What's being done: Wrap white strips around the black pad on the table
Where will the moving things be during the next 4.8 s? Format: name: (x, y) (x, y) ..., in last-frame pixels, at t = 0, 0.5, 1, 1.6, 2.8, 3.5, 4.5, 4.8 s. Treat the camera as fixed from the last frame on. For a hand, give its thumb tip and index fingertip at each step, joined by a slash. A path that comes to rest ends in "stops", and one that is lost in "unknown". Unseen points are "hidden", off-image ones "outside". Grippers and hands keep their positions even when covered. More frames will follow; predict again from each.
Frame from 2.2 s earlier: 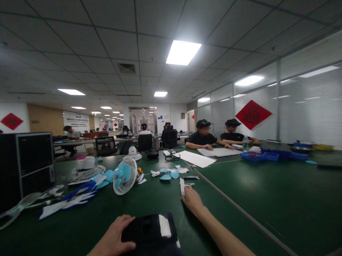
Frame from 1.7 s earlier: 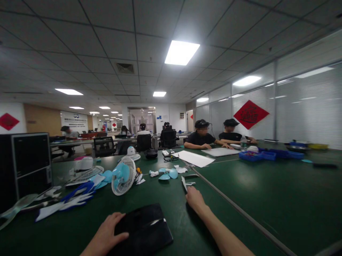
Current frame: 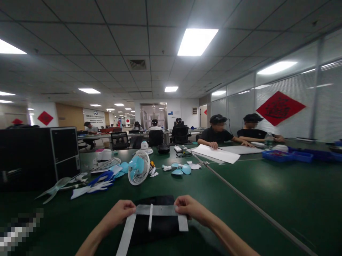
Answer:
joined white and translucent strips: (153, 210) (153, 218) (153, 223) stops
left hand: (140, 209)/(137, 214) (136, 220)/(131, 227) (137, 225)/(133, 229) (136, 223)/(134, 227) (143, 224)/(151, 227) (142, 224)/(151, 227) (147, 224)/(151, 228) (145, 223)/(149, 228)
right hand: (178, 211)/(175, 210) (179, 213)/(178, 213) (176, 217)/(174, 217) (176, 217)/(174, 216) (164, 229)/(160, 227) (150, 255)/(147, 234) (161, 251)/(156, 228) (175, 236)/(168, 226)

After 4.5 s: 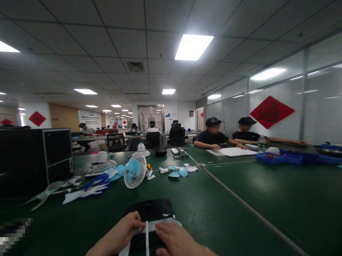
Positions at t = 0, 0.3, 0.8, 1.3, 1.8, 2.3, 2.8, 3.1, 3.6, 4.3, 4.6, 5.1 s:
black pad: (150, 223) (150, 223) (150, 223) (150, 223) (148, 226) (157, 219) (229, 209) (234, 212) (241, 212) stops
joined white and translucent strips: (150, 226) (150, 226) (150, 227) (149, 226) (148, 227) (157, 217) (220, 200) (224, 204) (225, 204) (225, 201) (212, 171) (194, 186)
left hand: (143, 228)/(147, 233) (141, 228)/(145, 233) (132, 229)/(139, 234) (127, 215)/(129, 219) (111, 213)/(115, 211) (111, 215)/(114, 211) (113, 215)/(116, 211) (112, 215)/(115, 212) (114, 215)/(116, 210) stops
right hand: outside/(152, 233) (171, 241)/(164, 230) (172, 236)/(169, 232) (173, 223)/(168, 216) (150, 210)/(149, 205) (165, 199)/(165, 197) (234, 194)/(235, 197) (239, 198)/(241, 202) (240, 222)/(245, 224) (241, 209)/(238, 213) (221, 180)/(219, 180) (198, 193)/(200, 193)

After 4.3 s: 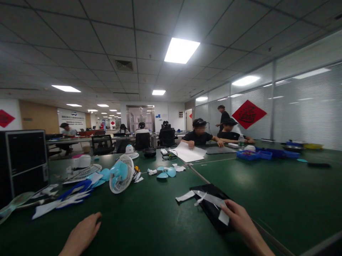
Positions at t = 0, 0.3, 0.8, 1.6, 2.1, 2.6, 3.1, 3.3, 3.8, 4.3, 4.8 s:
black pad: (215, 206) (215, 206) (215, 206) (215, 207) (208, 193) (151, 233) (139, 236) (140, 235) (142, 233) (142, 231) (142, 235)
joined white and translucent strips: (207, 198) (197, 169) (180, 185) (181, 187) (181, 187) (181, 187) (181, 187) (180, 185) (185, 183) (182, 172) (146, 210)
left hand: (97, 224)/(100, 218) (97, 224)/(101, 219) (97, 224)/(101, 219) (97, 224)/(101, 219) (99, 225)/(102, 219) (114, 215)/(116, 213) (123, 235)/(124, 215) (123, 239)/(124, 215) (126, 234)/(125, 213) (125, 229)/(123, 211) (116, 204)/(125, 206)
right hand: (221, 203)/(219, 207) (205, 178)/(203, 178) (185, 192)/(186, 191) (222, 195)/(224, 197) (218, 183)/(217, 184) (154, 217)/(153, 213) (161, 198)/(162, 194) (179, 193)/(180, 188) (190, 190)/(188, 191) (188, 178)/(186, 178) (169, 207)/(166, 207)

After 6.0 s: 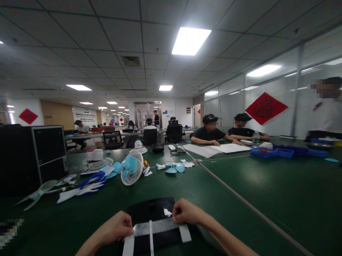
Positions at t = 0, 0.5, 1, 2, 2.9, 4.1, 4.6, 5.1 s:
left hand: (135, 233)/(131, 235) (134, 233)/(134, 230) (135, 237)/(155, 232) (139, 233)/(148, 238) (137, 230)/(145, 234) (130, 229)/(134, 228) (114, 212)/(116, 213) (114, 214)/(116, 213)
right hand: (176, 222)/(174, 220) (176, 224)/(174, 219) (176, 220)/(172, 216) outside/(153, 247) (156, 250)/(153, 243) (175, 216)/(174, 220) (160, 215)/(153, 206) (151, 208)/(150, 205)

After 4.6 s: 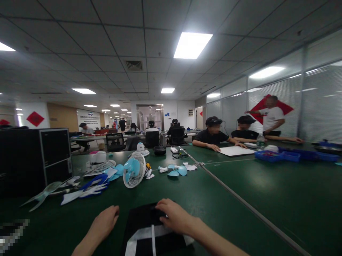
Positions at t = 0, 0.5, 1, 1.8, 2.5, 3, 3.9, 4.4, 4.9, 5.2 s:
black pad: (155, 231) (154, 231) (194, 210) (244, 221) (247, 220) (247, 220) (247, 220) (247, 220) (244, 221) (243, 220)
joined white and translucent strips: (153, 231) (154, 231) (188, 200) (231, 210) (230, 209) (230, 208) (194, 178) (194, 183) stops
right hand: (162, 219)/(155, 210) (153, 212)/(152, 209) (196, 189)/(194, 190) (243, 201)/(247, 207) unknown

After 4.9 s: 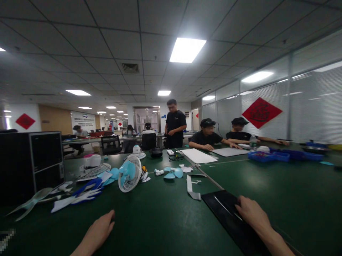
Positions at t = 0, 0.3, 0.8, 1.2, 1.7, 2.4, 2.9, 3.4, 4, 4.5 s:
black pad: (237, 220) (236, 220) (203, 217) (163, 234) (153, 234) (152, 231) (151, 229) stops
joined white and translucent strips: (190, 185) (190, 185) (190, 185) (190, 185) (190, 185) (189, 184) (191, 182) (200, 171) (161, 177) (147, 204)
left hand: (112, 223)/(114, 219) (112, 224)/(115, 219) (113, 223)/(115, 218) (120, 218)/(120, 218) (140, 240)/(140, 215) (136, 234)/(135, 213) (135, 231)/(132, 212) (134, 228)/(131, 209) (121, 199)/(122, 196) (127, 204)/(133, 208)
right hand: (238, 203)/(239, 206) (242, 201)/(242, 206) (208, 201)/(206, 200) (164, 223)/(162, 219) (169, 205)/(167, 202) (190, 193)/(192, 190) (194, 191)/(193, 191) (206, 179)/(204, 181) (182, 186)/(180, 189) (173, 205)/(170, 207)

